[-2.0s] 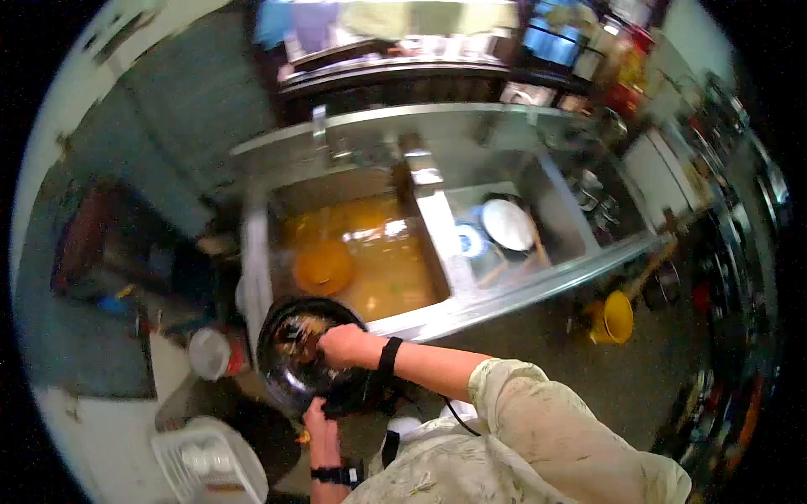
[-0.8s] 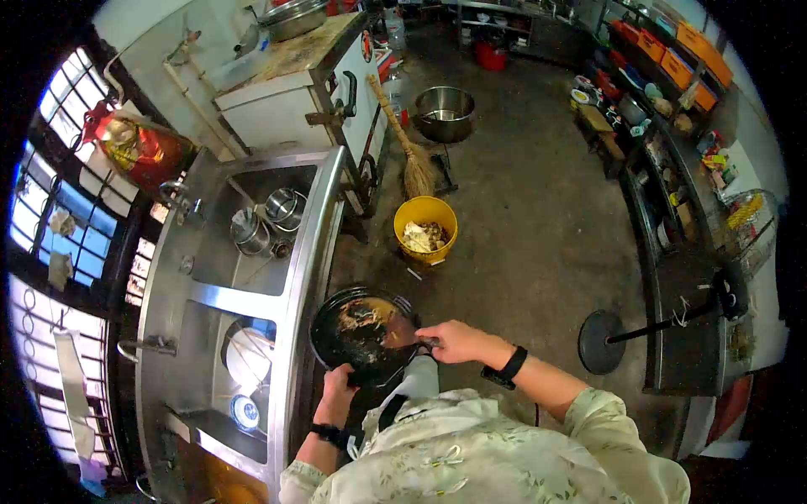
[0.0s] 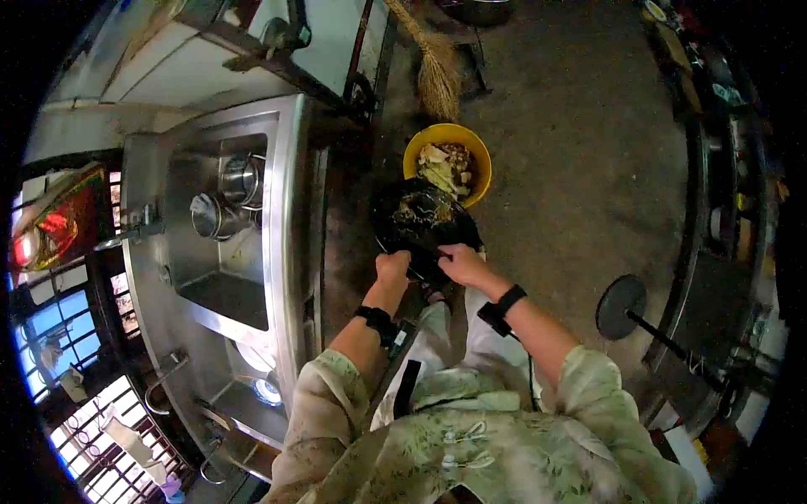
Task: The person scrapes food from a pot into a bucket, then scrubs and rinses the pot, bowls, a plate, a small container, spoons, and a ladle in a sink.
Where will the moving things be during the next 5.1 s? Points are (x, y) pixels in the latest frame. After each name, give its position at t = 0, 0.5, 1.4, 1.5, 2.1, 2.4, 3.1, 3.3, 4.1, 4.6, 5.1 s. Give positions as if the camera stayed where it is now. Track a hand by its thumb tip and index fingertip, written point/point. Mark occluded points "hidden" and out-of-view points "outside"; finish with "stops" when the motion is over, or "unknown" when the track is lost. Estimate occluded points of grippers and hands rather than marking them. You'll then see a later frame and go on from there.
black clay pot: (424, 227) (429, 214) (380, 301) (364, 354) (322, 492) (315, 495) (305, 479) (309, 469) stops
metal scraper with wooden handle: (436, 242) (449, 199) (411, 206) (386, 260) (287, 459) (269, 465) (263, 425) (229, 433) (208, 403) stops
steel wool scrubber: hidden hidden hidden hidden (203, 437) (203, 437) (203, 437) (203, 437) (203, 437) (227, 418) (273, 402)
left hand: (401, 266)/(397, 256) (427, 253)/(414, 236) (375, 340)/(371, 331) (363, 387)/(360, 378) (345, 503)/(346, 499) (337, 503)/(336, 500) (320, 490)/(319, 486) (325, 483)/(323, 478) stops
right hand: (441, 255)/(439, 242) (452, 205)/(453, 203) (435, 243)/(424, 224) (411, 308)/(398, 282) (303, 491)/(297, 483) (271, 486)/(278, 485) (258, 438)/(261, 435) (237, 451)/(228, 447) (227, 447)/(214, 452) (231, 420)/(223, 418) (276, 404)/(269, 400)

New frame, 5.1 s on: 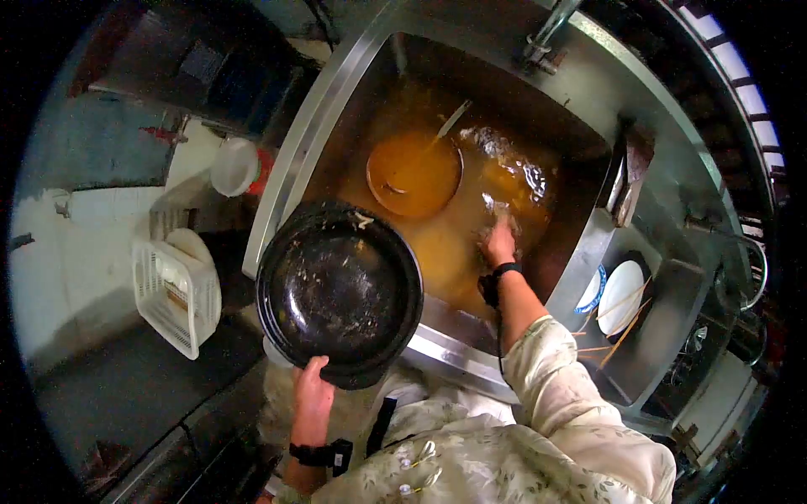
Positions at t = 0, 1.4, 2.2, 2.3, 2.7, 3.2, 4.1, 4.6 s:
black clay pot: (339, 294) (344, 282) (341, 286) (341, 286) (338, 290) (331, 298) (352, 280) (328, 312)
steel wool scrubber: (494, 224) (317, 307) (298, 306) (307, 254) (326, 325) (364, 291) (304, 261) (359, 295)
left hand: (322, 351)/(317, 343) (347, 338)/(337, 312) (336, 341)/(332, 318) (338, 342)/(334, 322) (332, 344)/(328, 327) (329, 347)/(325, 330) (350, 339)/(342, 318) (318, 358)/(310, 333)
right hand: (489, 230)/(500, 218) (324, 328)/(316, 311) (308, 316)/(299, 294) (314, 273)/(309, 248) (337, 328)/(331, 315) (384, 300)/(371, 298) (311, 270)/(311, 253) (377, 317)/(360, 291)

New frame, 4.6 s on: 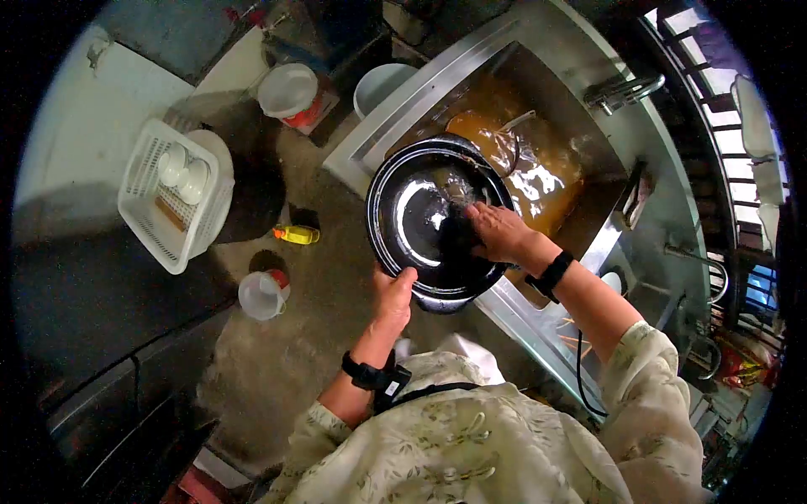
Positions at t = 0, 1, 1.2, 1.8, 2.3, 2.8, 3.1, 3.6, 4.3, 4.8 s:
steel wool scrubber: (463, 219) (432, 172) (465, 206) (415, 183) (400, 194) (440, 182) (436, 223) (452, 181) (422, 244) (415, 230)
left hand: (412, 270)/(403, 245) (403, 272)/(403, 260) (403, 273)/(400, 257) (400, 272)/(399, 261) (400, 270)/(400, 258) (403, 270)/(398, 252) (404, 266)/(402, 255) (405, 271)/(401, 249) stops
right hand: (478, 241)/(467, 215) (446, 200)/(424, 179) (470, 245)/(457, 212) (422, 216)/(408, 187) (404, 220)/(388, 199) (436, 205)/(426, 176) (443, 238)/(427, 217) (452, 202)/(442, 179) (437, 258)/(413, 252) (425, 251)/(405, 230)

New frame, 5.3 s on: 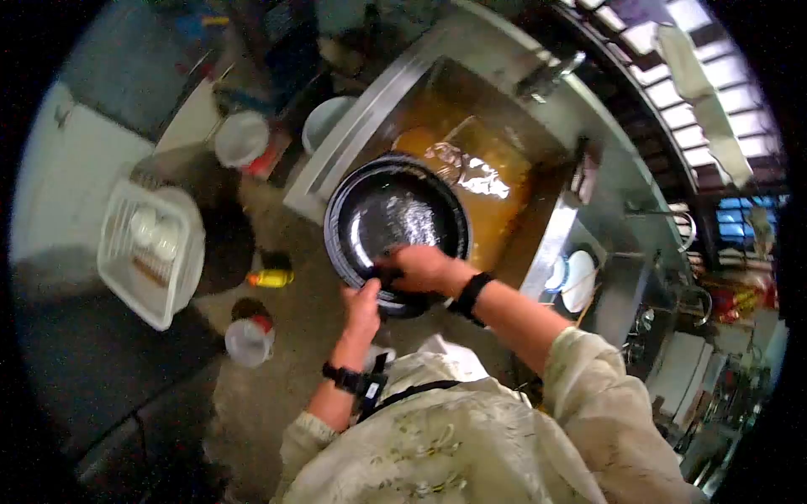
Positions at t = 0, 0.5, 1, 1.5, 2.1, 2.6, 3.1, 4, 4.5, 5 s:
black clay pot: (397, 233) (401, 231) (440, 205) (475, 214) (478, 214) (473, 219) (472, 222) (463, 230) (458, 241) (468, 227)
steel wool scrubber: (385, 270) (412, 207) (539, 152) (566, 130) (568, 139) stops
left hand: (379, 279)/(372, 267) (376, 277)/(364, 267) (414, 230)/(407, 210) (458, 222)/(445, 208) (464, 221)/(454, 211) (457, 222)/(449, 214) (451, 223)/(444, 219) (406, 201)/(389, 195) (411, 213)/(396, 211) (438, 233)/(424, 233)
right hand: (399, 282)/(380, 262) (427, 219)/(413, 204) (561, 133)/(568, 133) (574, 125)/(587, 134) (560, 145)/(564, 137) (479, 205)/(493, 199) (511, 179)/(528, 179) (493, 209)/(508, 208) (490, 224)/(499, 222) (489, 251)/(494, 251)

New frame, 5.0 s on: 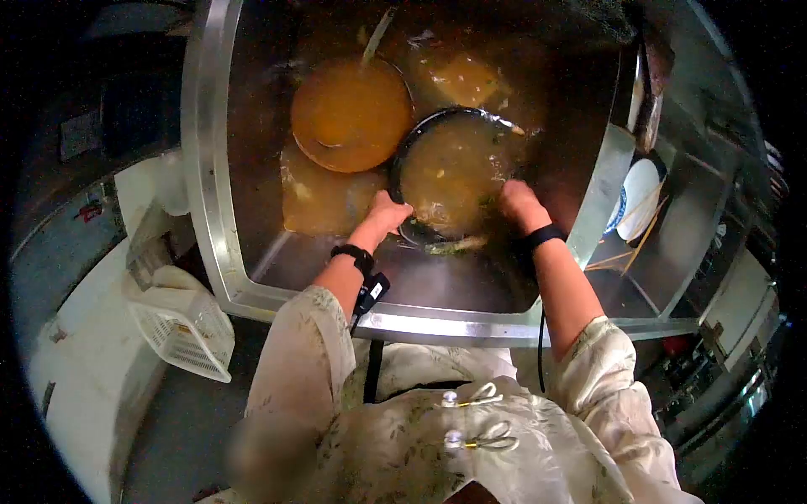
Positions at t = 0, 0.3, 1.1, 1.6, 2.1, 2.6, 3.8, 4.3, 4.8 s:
black clay pot: (454, 174) (458, 174) (452, 182) (448, 183) (450, 187) (414, 216) (384, 233) (324, 286) (341, 304)
small beige dishcloth: hidden (469, 236) (410, 188) (490, 116) (462, 109) (439, 137) (428, 177) (413, 183) (393, 192)
left hand: (410, 206)/(394, 204) (407, 195)/(401, 196) (394, 177)/(412, 193) (423, 211)/(419, 212) (423, 207)/(414, 183) (392, 253)/(381, 219) (365, 348)/(373, 300) (296, 358)/(270, 327) (316, 362)/(307, 340)
right hand: (494, 196)/(503, 191) (465, 246)/(473, 240) (402, 208)/(403, 191) (482, 117)/(490, 116) (468, 118)/(470, 102) (433, 154)/(437, 137) (411, 163)/(404, 147) (369, 168)/(377, 149) (375, 213)/(367, 188)

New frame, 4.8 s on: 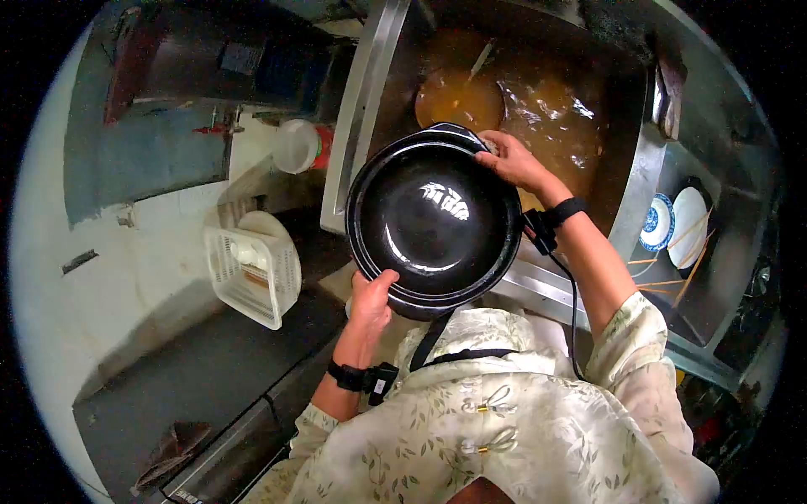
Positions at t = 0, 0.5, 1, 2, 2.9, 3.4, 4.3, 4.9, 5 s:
black clay pot: (434, 220) (424, 222) (418, 223) (416, 226) (399, 216) (375, 218) (358, 212) (359, 208) (367, 209)
small beige dishcloth: (489, 142) (492, 168) (480, 235) (364, 153) (474, 174) (367, 140) (400, 141) (433, 165) (437, 199)
left hand: (395, 271)/(392, 253) (395, 267)/(392, 251) (394, 271)/(393, 257) (395, 273)/(393, 263) (383, 266)/(384, 255) (329, 225)/(327, 217) (307, 227)/(309, 223) (334, 253)/(332, 250) (353, 255)/(351, 250)
right hand: (475, 152)/(471, 140) (494, 179)/(493, 160) (495, 250)/(474, 214) (369, 150)/(355, 142) (468, 176)/(471, 167) (360, 144)/(368, 133) (399, 148)/(399, 135) (425, 174)/(432, 152) (426, 209)/(436, 194)

